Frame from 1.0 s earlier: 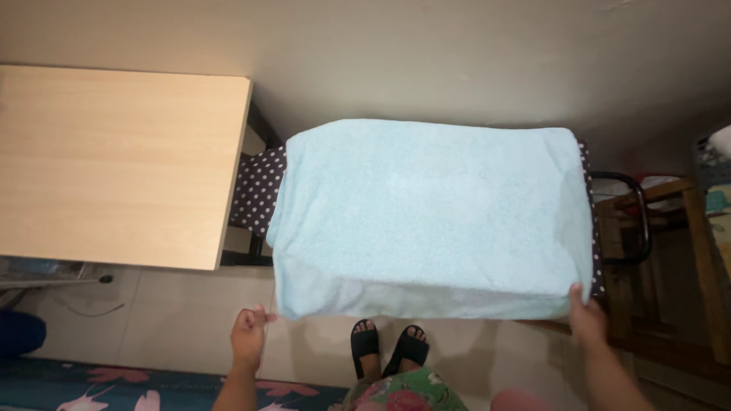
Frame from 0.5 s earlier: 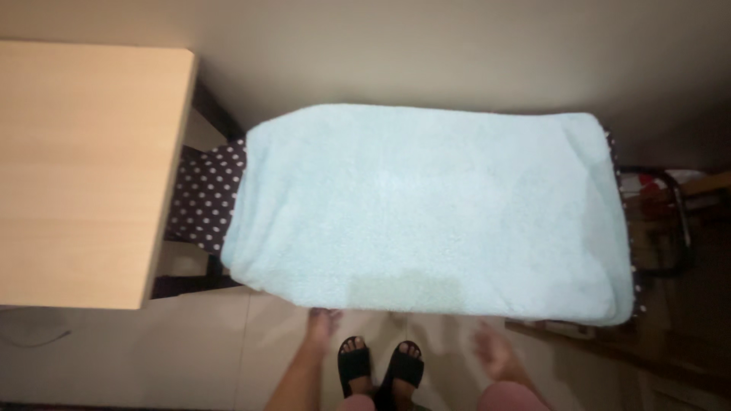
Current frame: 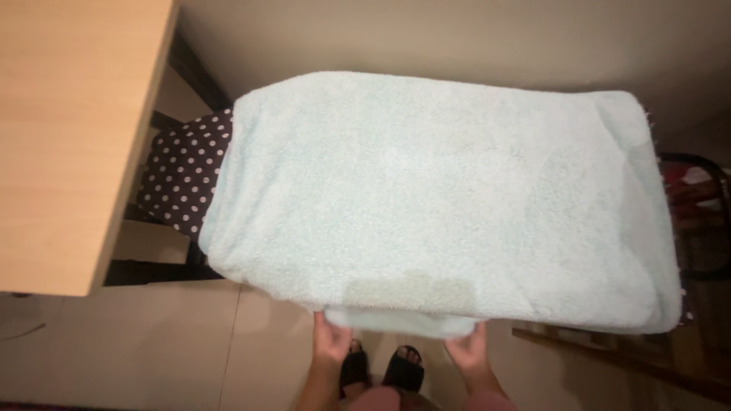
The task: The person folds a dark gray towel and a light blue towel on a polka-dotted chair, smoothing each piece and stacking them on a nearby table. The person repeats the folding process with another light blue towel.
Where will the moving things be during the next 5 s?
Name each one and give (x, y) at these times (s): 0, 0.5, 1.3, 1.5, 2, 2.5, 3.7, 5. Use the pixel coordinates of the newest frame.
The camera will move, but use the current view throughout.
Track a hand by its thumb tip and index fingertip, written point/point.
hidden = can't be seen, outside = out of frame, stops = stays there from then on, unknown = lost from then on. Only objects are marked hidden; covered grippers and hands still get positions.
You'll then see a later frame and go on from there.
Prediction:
light blue towel: (436, 205) (414, 236) (415, 207) (416, 209) (426, 197) (427, 203) (425, 178) (413, 231)
left hand: (318, 301)/(333, 292) (185, 323)/(219, 294) (324, 172)/(317, 141) (276, 173)/(272, 147) (274, 128)/(253, 111) (286, 138)/(247, 128) (261, 186)/(237, 196) (325, 161)/(319, 137)
right hand: (478, 303)/(459, 295) (654, 332)/(612, 307) (464, 192)/(477, 157) (500, 194)/(510, 171) (565, 192)/(591, 165) (613, 206)/(628, 187) (591, 220)/(630, 212) (524, 187)/(513, 174)

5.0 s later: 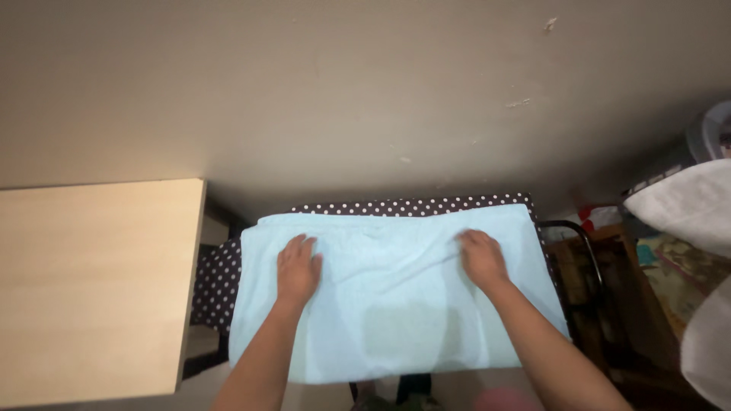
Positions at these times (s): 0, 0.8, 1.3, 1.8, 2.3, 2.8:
light blue towel: (394, 295) (398, 285) (405, 282) (406, 287) (401, 289) (391, 283)
left hand: (319, 257)/(312, 240) (286, 255)/(277, 236) (279, 218)/(272, 213) (355, 244)/(354, 231) (455, 311)/(458, 282) (490, 378)/(510, 340)
right hand: (469, 251)/(460, 241) (508, 247)/(513, 237) (517, 218)/(524, 207) (533, 226)/(532, 240) (549, 270)/(547, 285) (553, 341)/(551, 335)

